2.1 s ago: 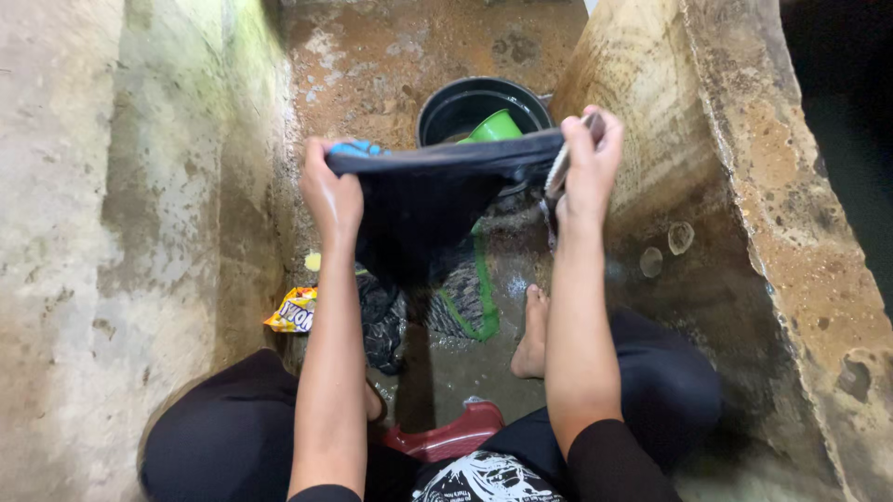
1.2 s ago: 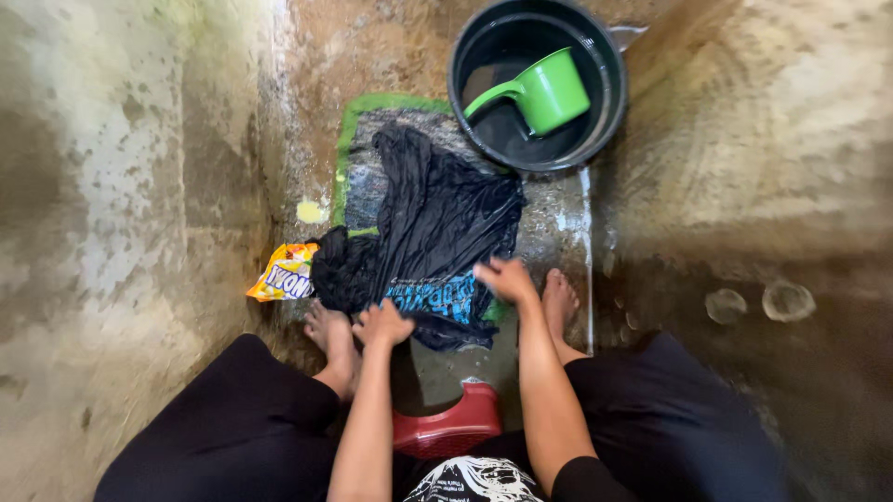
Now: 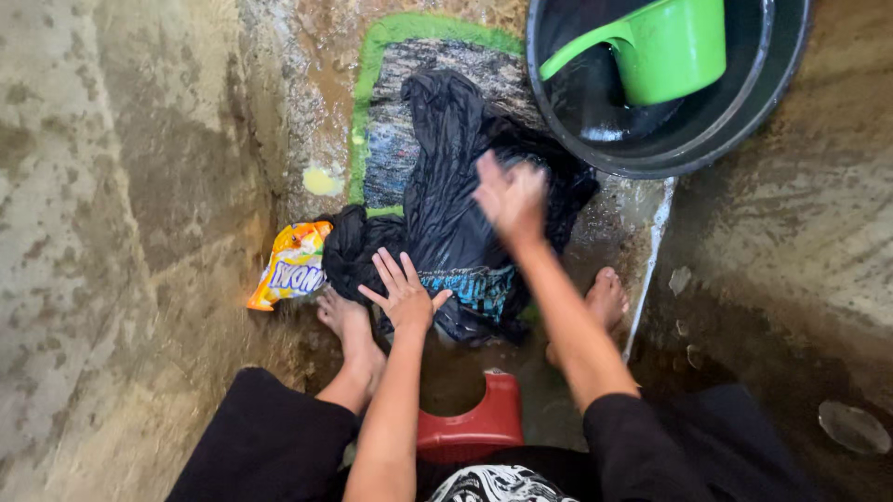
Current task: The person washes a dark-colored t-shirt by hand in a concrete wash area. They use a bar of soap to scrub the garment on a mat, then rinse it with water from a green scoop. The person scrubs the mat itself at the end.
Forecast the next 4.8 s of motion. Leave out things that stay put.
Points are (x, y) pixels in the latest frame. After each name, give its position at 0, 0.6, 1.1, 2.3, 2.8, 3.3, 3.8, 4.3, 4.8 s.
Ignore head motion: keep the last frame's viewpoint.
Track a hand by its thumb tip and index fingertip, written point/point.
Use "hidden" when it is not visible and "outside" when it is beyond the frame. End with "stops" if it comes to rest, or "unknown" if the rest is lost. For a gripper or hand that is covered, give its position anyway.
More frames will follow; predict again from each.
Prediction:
brown scrub brush: (508, 188) (449, 276) (540, 224) (562, 269) (457, 286) (464, 277) (459, 260) (482, 267) (570, 233)
left hand: (450, 299)/(399, 258) (448, 306)/(397, 263) (500, 343)/(481, 288) (451, 321)/(441, 308) (448, 314)/(417, 266) (453, 312)/(417, 265) (453, 312)/(418, 265) (453, 313)/(418, 265) (500, 314)/(491, 282)
right hand: (475, 203)/(479, 175) (436, 279)/(424, 255) (535, 202)/(548, 187) (573, 246)/(566, 246) (437, 296)/(435, 278) (454, 286)/(450, 275) (447, 276)/(439, 264) (463, 279)/(459, 267) (585, 215)/(592, 204)

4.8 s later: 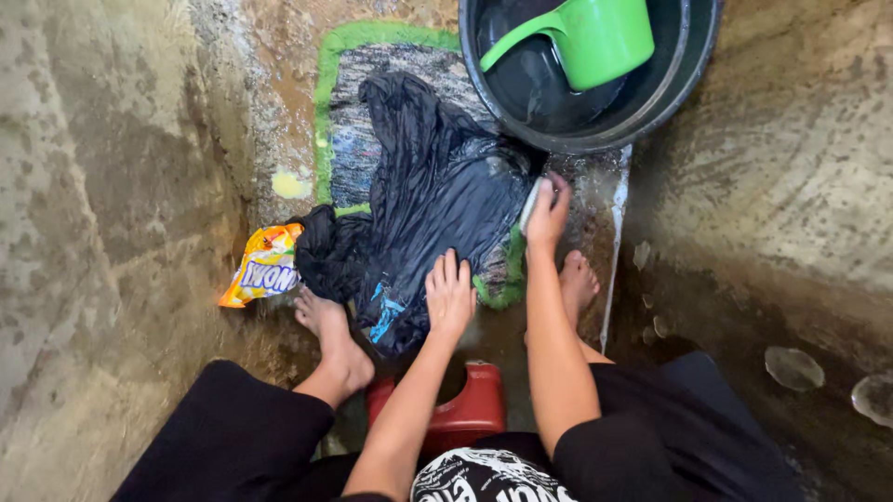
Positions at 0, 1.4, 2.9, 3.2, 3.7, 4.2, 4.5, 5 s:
dark t-shirt with blue print: (435, 202) (421, 195) (422, 204) (414, 203) (444, 216) stops
brown scrub brush: (534, 204) (446, 224) (474, 160) (447, 232) (553, 243) (423, 272) (488, 189) (472, 193)
left hand: (475, 290)/(463, 260) (422, 277)/(382, 245) (424, 273)/(382, 241) (423, 280)/(381, 245) (408, 291)/(406, 273) (420, 290)/(383, 258) (427, 286)/(386, 258) (428, 285)/(387, 256)
right hand: (547, 184)/(552, 173) (430, 230)/(431, 203) (453, 186)/(473, 145) (439, 240)/(451, 206) (536, 249)/(553, 217) (408, 279)/(398, 254) (464, 197)/(469, 166) (446, 202)/(450, 169)

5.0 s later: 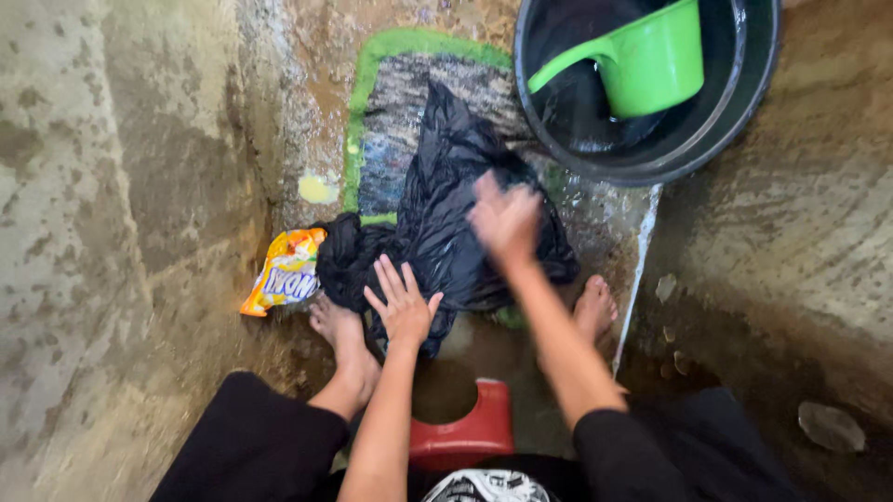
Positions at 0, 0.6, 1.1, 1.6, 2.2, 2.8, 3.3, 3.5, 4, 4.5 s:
dark t-shirt with blue print: (463, 223) (473, 216) (458, 258) (464, 247) (466, 246) (484, 241) (468, 242) (472, 249) (477, 330) (493, 315)
brown scrub brush: (500, 209) (539, 206) (506, 233) (542, 163) (514, 178) (439, 231) (532, 179) (541, 189) stops
left hand: (440, 293)/(401, 261) (431, 249)/(406, 238) (425, 302)/(400, 289) (436, 291)/(393, 260) (436, 285)/(394, 255) (436, 282)/(393, 251) (429, 299)/(410, 271) (427, 302)/(418, 280) (433, 276)/(414, 265) (459, 285)/(458, 259)
right hand: (469, 214)/(478, 181) (542, 188)/(542, 168) (491, 226)/(497, 205) (510, 174)/(520, 159) (478, 192)/(483, 161) (427, 233)/(421, 204) (518, 206)/(514, 171) (474, 286)/(447, 245) (497, 326)/(498, 273) (546, 286)/(531, 250)

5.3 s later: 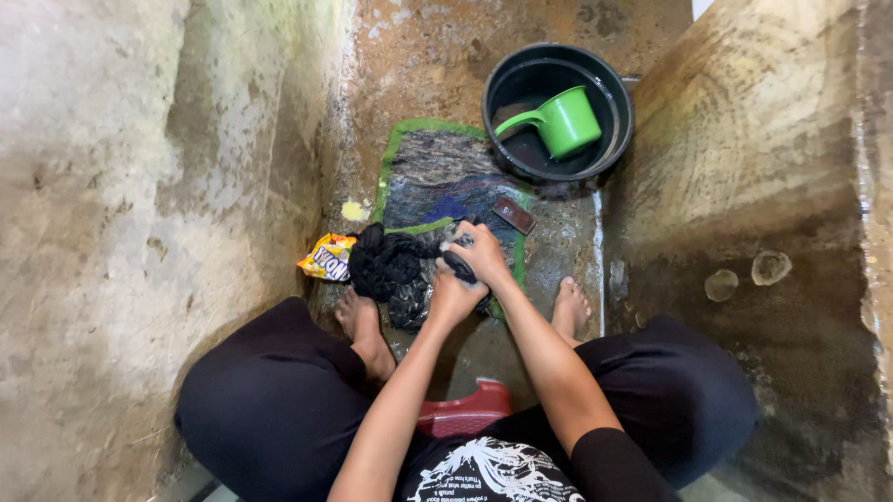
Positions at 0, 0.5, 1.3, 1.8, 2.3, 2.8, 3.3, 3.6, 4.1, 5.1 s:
dark t-shirt with blue print: (460, 262) (396, 250) (376, 274) (359, 268) stops
brown scrub brush: (513, 215) (513, 215) (513, 215) (513, 215) (513, 215) (503, 217) (374, 179) (332, 185) (404, 181) (437, 250)
crumpled black garment: (386, 265) (386, 265) (386, 265) (406, 306) hidden hidden hidden hidden hidden hidden
left hand: (487, 281)/(465, 261) (422, 277)/(376, 256) (404, 268)/(401, 261) (396, 275)/(392, 271) (431, 291)/(421, 258) (457, 276)/(447, 261) (385, 221)/(368, 210) (386, 220)/(373, 208) (409, 218)/(383, 205) (431, 276)/(405, 228)
right hand: (451, 246)/(461, 235) (397, 249)/(401, 236) (444, 260)/(456, 240) (481, 242)/(476, 227) (494, 258)/(494, 253) (496, 234)/(506, 214) (380, 190)/(365, 162) (341, 184)/(315, 185) (407, 172)/(390, 164) (432, 239)/(430, 233)

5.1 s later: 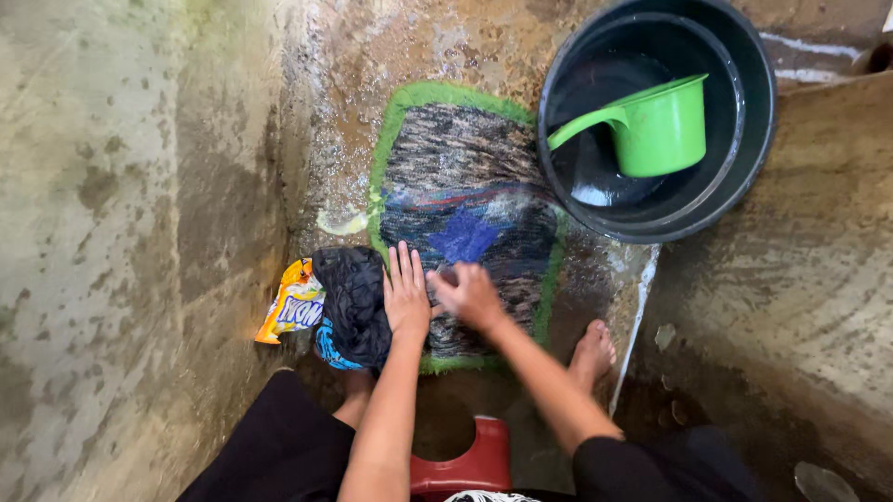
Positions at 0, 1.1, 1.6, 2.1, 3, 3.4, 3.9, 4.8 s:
brown scrub brush: (451, 282) (511, 197) (556, 235) (544, 259) (578, 248) (570, 247) (556, 236) (517, 257)
right hand: (446, 272)/(444, 263) (485, 207)/(487, 186) (522, 232)/(529, 230) (515, 257)/(524, 241) (548, 241)/(558, 215) (535, 250)/(537, 226) (527, 235)/(524, 217) (505, 254)/(505, 239)

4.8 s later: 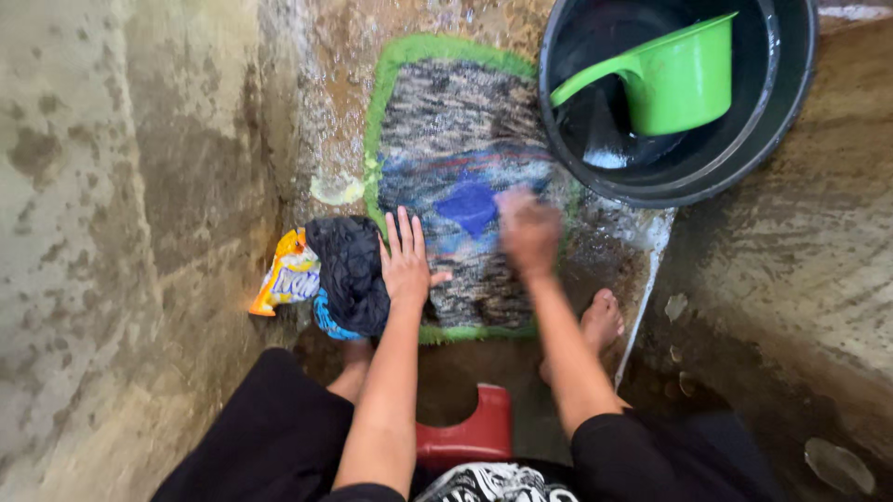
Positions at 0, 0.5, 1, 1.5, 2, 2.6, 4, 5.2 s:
brown scrub brush: (522, 216) (534, 216) (576, 266) (570, 278) (558, 279) (550, 228) (570, 236) (449, 180)
green-edged woven mat: (467, 198) (467, 198) (467, 198) (474, 206) (459, 209) (447, 218) (464, 236) (470, 227)
left hand: (451, 278)/(413, 216) (447, 277)/(411, 215) (491, 340)/(501, 305) (504, 302)/(511, 291) (444, 319)/(441, 319) (464, 308)/(455, 305) (461, 307)/(458, 285) (431, 251)/(382, 216)
right hand: (510, 214)/(510, 197) (509, 221)/(505, 201) (598, 254)/(601, 237) (589, 262)/(592, 243) (564, 255)/(570, 238) (581, 202)/(565, 195) (559, 231)/(576, 213) (429, 194)/(427, 171)

